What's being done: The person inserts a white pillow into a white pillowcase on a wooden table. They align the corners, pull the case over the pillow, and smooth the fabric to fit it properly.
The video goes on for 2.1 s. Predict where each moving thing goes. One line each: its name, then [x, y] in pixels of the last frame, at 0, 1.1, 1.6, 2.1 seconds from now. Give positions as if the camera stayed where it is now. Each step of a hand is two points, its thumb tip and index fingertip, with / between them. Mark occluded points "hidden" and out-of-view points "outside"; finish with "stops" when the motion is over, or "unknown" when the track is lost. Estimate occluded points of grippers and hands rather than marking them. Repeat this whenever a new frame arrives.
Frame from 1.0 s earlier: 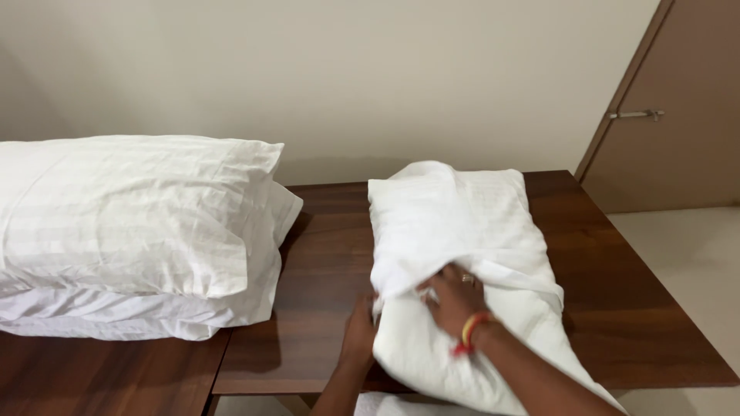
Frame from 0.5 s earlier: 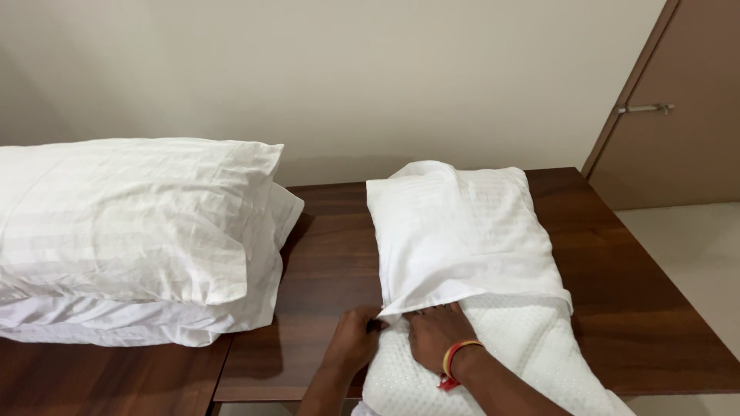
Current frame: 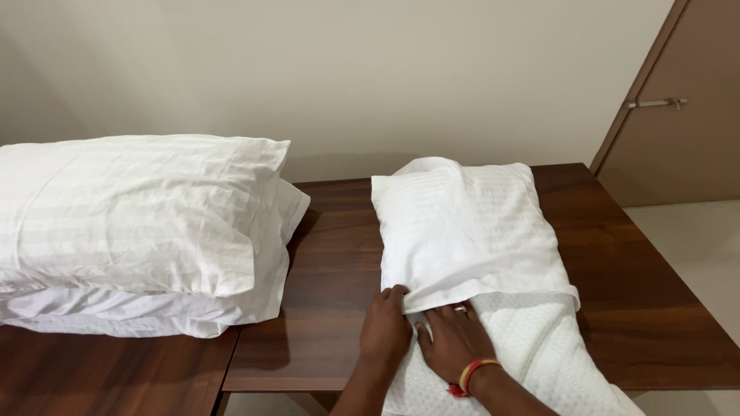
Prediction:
white textured pillow: [506, 335] [479, 351] [480, 348] [486, 345]
left hand: [406, 320]/[407, 294] [458, 310]/[462, 295] [476, 295]/[475, 274] [478, 291]/[486, 284]
right hand: [419, 329]/[425, 307] [473, 309]/[483, 293] [494, 307]/[503, 289] [502, 305]/[503, 301]

